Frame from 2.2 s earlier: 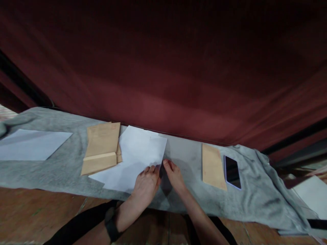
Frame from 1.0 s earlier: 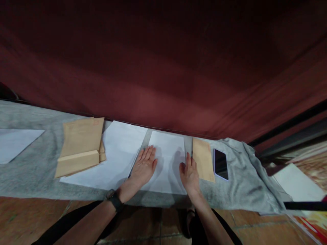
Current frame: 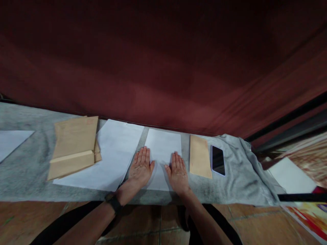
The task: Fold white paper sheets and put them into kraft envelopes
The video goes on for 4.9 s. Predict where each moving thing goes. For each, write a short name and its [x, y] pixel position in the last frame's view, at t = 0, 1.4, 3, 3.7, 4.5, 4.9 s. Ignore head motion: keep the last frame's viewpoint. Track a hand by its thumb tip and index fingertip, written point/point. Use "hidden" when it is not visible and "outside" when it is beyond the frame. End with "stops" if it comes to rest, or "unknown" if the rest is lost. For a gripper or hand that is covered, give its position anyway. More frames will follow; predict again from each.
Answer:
white paper sheet: [161, 158] [161, 158] [162, 154] [164, 151] [162, 153] [162, 153]
left hand: [152, 162]/[148, 150] [156, 144]/[152, 136] [143, 152]/[144, 148] [146, 152]/[146, 143] [160, 158]/[164, 148] [159, 154]/[161, 145]
right hand: [167, 166]/[173, 154] [168, 148]/[172, 140] [180, 165]/[173, 160] [181, 162]/[182, 153] [163, 154]/[163, 147] [162, 152]/[163, 144]

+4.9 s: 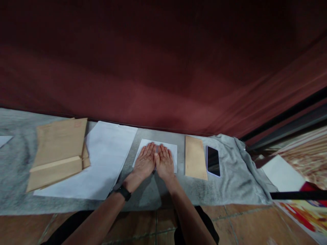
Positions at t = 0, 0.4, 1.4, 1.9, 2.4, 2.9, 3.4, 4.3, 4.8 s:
white paper sheet: [156, 156] [157, 155] [157, 155] [156, 155] [157, 155] [157, 155] [158, 155] [157, 154] [177, 138]
left hand: [153, 157]/[156, 147] [152, 155]/[151, 144] [148, 155]/[144, 144] [156, 155]/[158, 146] [150, 152]/[149, 143] [151, 161]/[151, 150] [147, 161]/[143, 150] [145, 152]/[142, 151] [149, 149]/[149, 144]
right hand: [156, 155]/[158, 147] [158, 155]/[163, 146] [165, 157]/[172, 149] [159, 153]/[160, 146] [164, 155]/[168, 147] [153, 171]/[155, 158] [159, 173]/[163, 159] [152, 171]/[156, 157] [182, 150]/[178, 146]

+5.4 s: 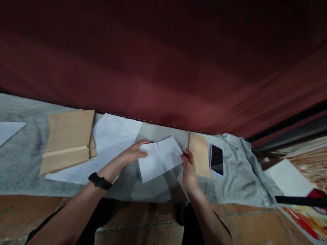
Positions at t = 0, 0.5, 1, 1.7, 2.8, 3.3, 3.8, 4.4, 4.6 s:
left hand: [149, 155]/[151, 144] [158, 155]/[158, 144] [163, 168]/[159, 151] [157, 165]/[149, 149] [155, 166]/[158, 153] [151, 159]/[149, 147] [156, 155]/[158, 145] [154, 153]/[151, 142] [154, 153]/[149, 142]
right hand: [182, 155]/[185, 149] [163, 162]/[162, 150] [164, 160]/[165, 149] [168, 159]/[174, 149] [157, 162]/[159, 151] [165, 158]/[171, 148] [158, 153]/[159, 144] [162, 152]/[166, 143] [164, 152]/[169, 143]

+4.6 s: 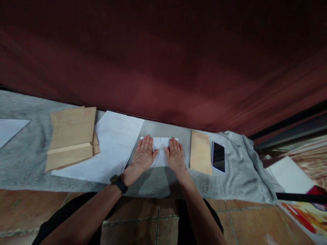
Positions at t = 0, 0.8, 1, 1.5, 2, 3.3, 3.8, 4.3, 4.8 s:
white paper sheet: [160, 152] [160, 152] [159, 153] [161, 153] [169, 151] [162, 150] stops
left hand: [156, 150]/[151, 139] [148, 144]/[149, 136] [150, 143]/[150, 137] [149, 140]/[149, 140] [157, 146]/[158, 136] [154, 148]/[149, 149] [152, 150]/[150, 147] [163, 168]/[159, 151] [160, 166]/[152, 149]
right hand: [166, 149]/[170, 140] [159, 164]/[160, 152] [153, 173]/[154, 159] [158, 172]/[159, 158] [179, 159]/[183, 151] [169, 157]/[170, 146] [157, 168]/[160, 155] [163, 169]/[168, 156] [166, 170]/[175, 157]

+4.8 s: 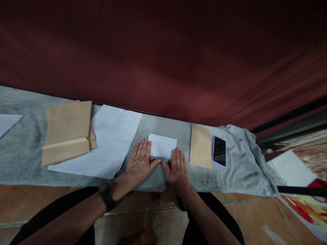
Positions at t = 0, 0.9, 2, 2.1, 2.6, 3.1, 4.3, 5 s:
white paper sheet: [162, 146] [160, 147] [163, 146] [162, 146] [161, 146] [163, 146] [169, 137] [158, 148]
left hand: [159, 160]/[150, 143] [162, 157]/[166, 145] [156, 147]/[149, 135] [155, 146]/[148, 134] [162, 150]/[165, 140] [159, 147]/[157, 136] [160, 135]/[161, 136] [144, 157]/[154, 155]
right hand: [165, 165]/[174, 151] [164, 154]/[166, 144] [168, 152]/[176, 141] [169, 152]/[176, 141] [163, 148]/[165, 140] [168, 148]/[174, 139] [180, 139]/[177, 132] [169, 155]/[165, 151]

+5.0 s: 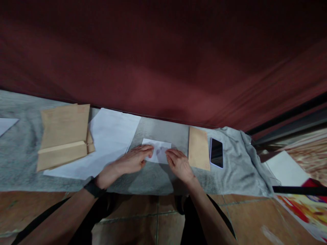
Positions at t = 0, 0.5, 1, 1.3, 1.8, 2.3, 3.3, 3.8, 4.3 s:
left hand: [143, 160]/[152, 158] [158, 160]/[158, 147] [152, 155]/[147, 142] [153, 153]/[150, 141] [161, 156]/[165, 144] [158, 152]/[157, 141] [158, 161]/[159, 149] [168, 170]/[170, 157] [166, 180]/[170, 164]
right hand: [168, 157]/[163, 154] [161, 160]/[163, 148] [164, 160]/[169, 148] [166, 159]/[169, 148] [163, 154]/[165, 145] [164, 155]/[169, 145] [172, 155]/[171, 146] [174, 155]/[170, 147] [176, 157]/[170, 147]

